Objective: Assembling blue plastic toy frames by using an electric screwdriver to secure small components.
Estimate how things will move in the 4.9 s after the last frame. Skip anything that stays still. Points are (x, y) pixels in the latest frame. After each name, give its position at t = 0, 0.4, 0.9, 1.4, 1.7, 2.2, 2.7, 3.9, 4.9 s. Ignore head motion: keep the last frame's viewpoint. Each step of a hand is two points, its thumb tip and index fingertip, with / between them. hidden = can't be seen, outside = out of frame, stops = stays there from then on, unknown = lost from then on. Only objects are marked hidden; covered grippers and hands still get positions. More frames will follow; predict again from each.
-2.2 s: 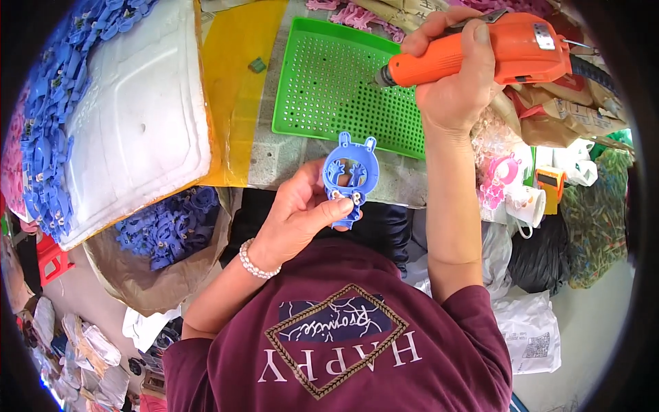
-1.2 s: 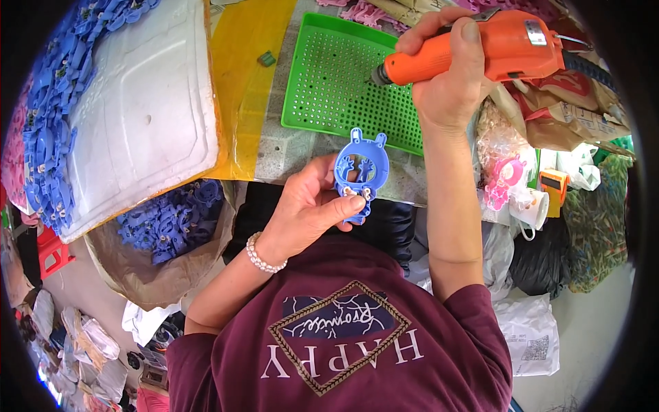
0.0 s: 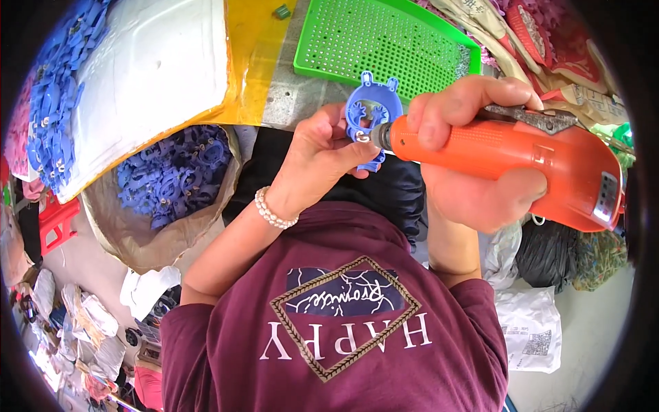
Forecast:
orange electric screwdriver: (505, 160) (496, 168) (518, 137) (520, 125) (511, 110) (505, 103) (501, 102) (529, 30) (486, 6)
blue plastic toy frame: (372, 118) (374, 116) (350, 132) (203, 163) hidden hidden hidden hidden hidden
blue plastic toy frame: hidden hidden hidden hidden hidden hidden hidden (316, 132) (336, 119)
left hand: (377, 147)/(371, 118) (379, 145)/(372, 122) (349, 159)/(348, 136) (192, 172)/(175, 153) (129, 156)/(128, 157) unknown
right hand: (557, 231)/(503, 72) (521, 198)/(463, 73) (573, 146)/(546, 66) (522, 122)/(513, 67) (510, 101)/(499, 43) (496, 94)/(497, 42) (489, 96)/(489, 47) (500, 12)/outside outside

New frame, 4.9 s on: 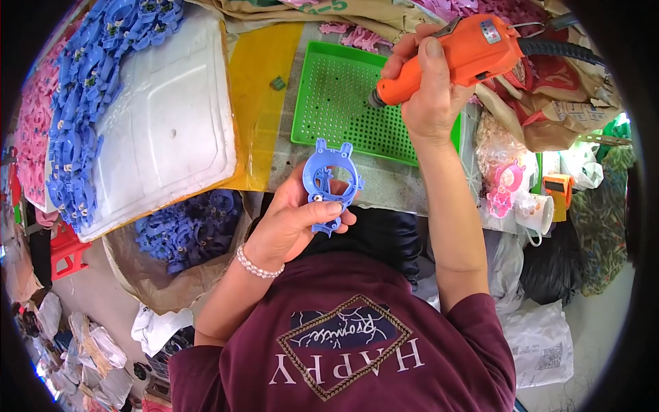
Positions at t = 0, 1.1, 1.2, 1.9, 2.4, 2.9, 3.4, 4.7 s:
orange electric screwdriver: (453, 60) (485, 88) (491, 94) (467, 204) (452, 218) (487, 97) (454, 65) (472, 84)
blue plastic toy frame: (331, 184) (338, 174) (338, 173) (340, 173) (342, 172) (354, 184) (361, 184) (361, 183)
left hand: (338, 210)/(334, 165) (347, 202)/(335, 160) (347, 200)/(335, 160) (351, 197)/(341, 161) (359, 196)/(341, 163) (360, 212)/(350, 175) (363, 209)/(353, 168) (363, 206)/(357, 176)
right hand: (429, 42)/(422, 29) (490, 64)/(460, 35) (504, 74)/(466, 38) (483, 220)/(432, 112) (435, 236)/(424, 139) (494, 82)/(459, 42) (440, 45)/(429, 29) (483, 66)/(453, 40)

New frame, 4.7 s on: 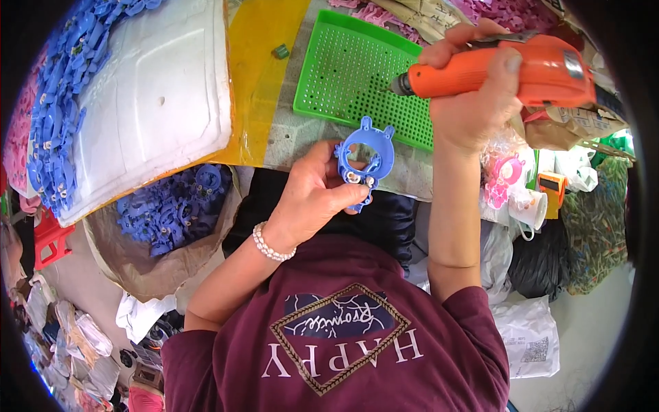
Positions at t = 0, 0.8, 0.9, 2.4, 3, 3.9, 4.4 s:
orange electric screwdriver: (496, 72) (482, 194) (480, 194) (498, 156) (482, 130) (479, 129) (473, 126)
blue plastic toy frame: (364, 162) (364, 157) (364, 156) (189, 196) hidden hidden hidden
left hand: (367, 185)/(360, 154) (369, 184)/(360, 150) (369, 184)/(360, 151) (200, 211)/(162, 184) (38, 159)/(36, 157) (62, 85)/(53, 78) (55, 77)/(52, 80)
right hand: (512, 57)/(480, 27) (523, 227)/(453, 101) (521, 224)/(451, 100) (513, 166)/(495, 99) (483, 137)/(472, 73) (478, 132)/(469, 73) (470, 129)/(464, 72)

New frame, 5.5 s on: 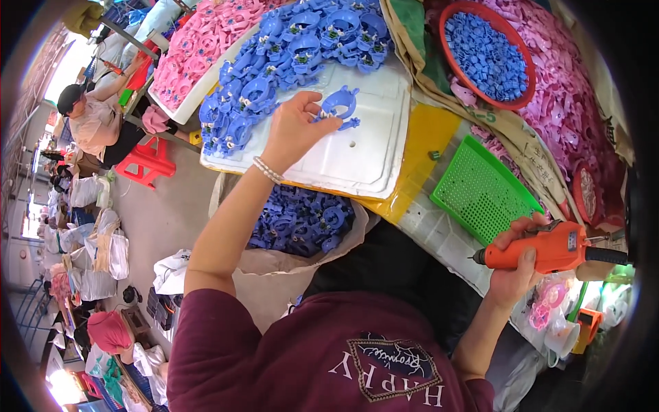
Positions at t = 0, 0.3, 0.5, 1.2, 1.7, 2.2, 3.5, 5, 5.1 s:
orange electric screwdriver: (537, 250) (536, 253) (536, 251) (535, 252) (540, 251) (546, 250) (544, 178) (553, 185) (559, 196)
blue plastic toy frame: (337, 107) (345, 120) (343, 122) (343, 125) (351, 138) (354, 144) (444, 236) stops
left hand: (339, 124)/(323, 102) (346, 137)/(331, 110) (333, 117)/(324, 110) (339, 135)/(333, 117) (340, 154)/(344, 118) (347, 161)/(348, 140) (442, 255)/(444, 235) stops

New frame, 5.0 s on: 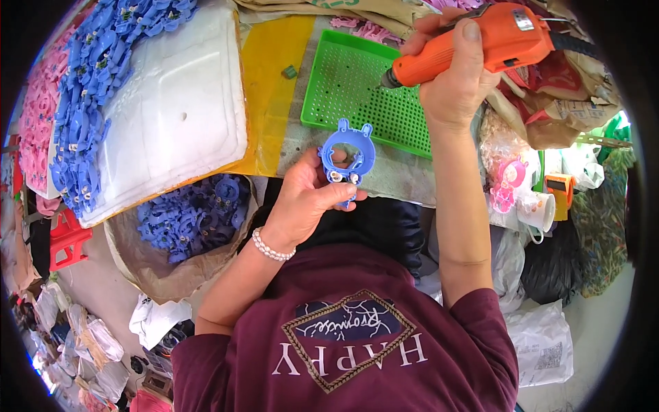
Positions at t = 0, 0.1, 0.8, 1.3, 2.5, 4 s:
orange electric screwdriver: (474, 48) (489, 61) (484, 177) (472, 173) (458, 40) (481, 60)
right hand: (467, 23)/(445, 16) (534, 80)/(495, 36) (529, 194)/(462, 95) (499, 177)/(434, 93) (450, 18)/(445, 7) (479, 38)/(456, 23)

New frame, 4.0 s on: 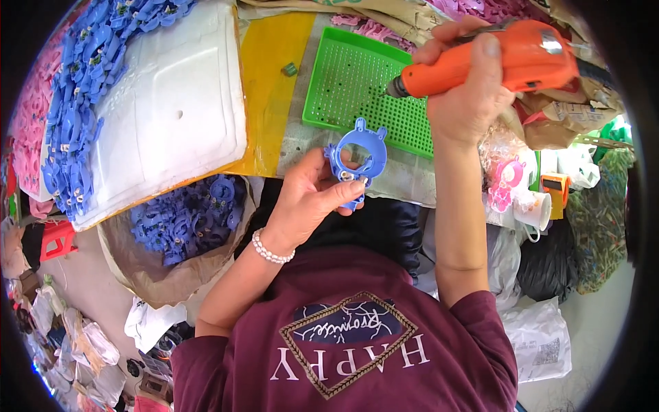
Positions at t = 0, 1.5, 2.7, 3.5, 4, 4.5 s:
orange electric screwdriver: (489, 64) (455, 188) (484, 140) (457, 96) (462, 95) (456, 95)
blue plastic toy frame: (358, 162) (362, 157) (320, 178) hidden hidden hidden
left hand: (363, 184)/(353, 164) (362, 177)/(356, 158) (318, 201)/(315, 182) (107, 194)/(105, 194) (52, 190)/(45, 190) (75, 171)/(58, 175)
right hand: (489, 42)/(465, 25) (475, 208)/(424, 100) (508, 151)/(493, 70) (451, 94)/(448, 44) (457, 90)/(449, 44) (447, 86)/(441, 46)

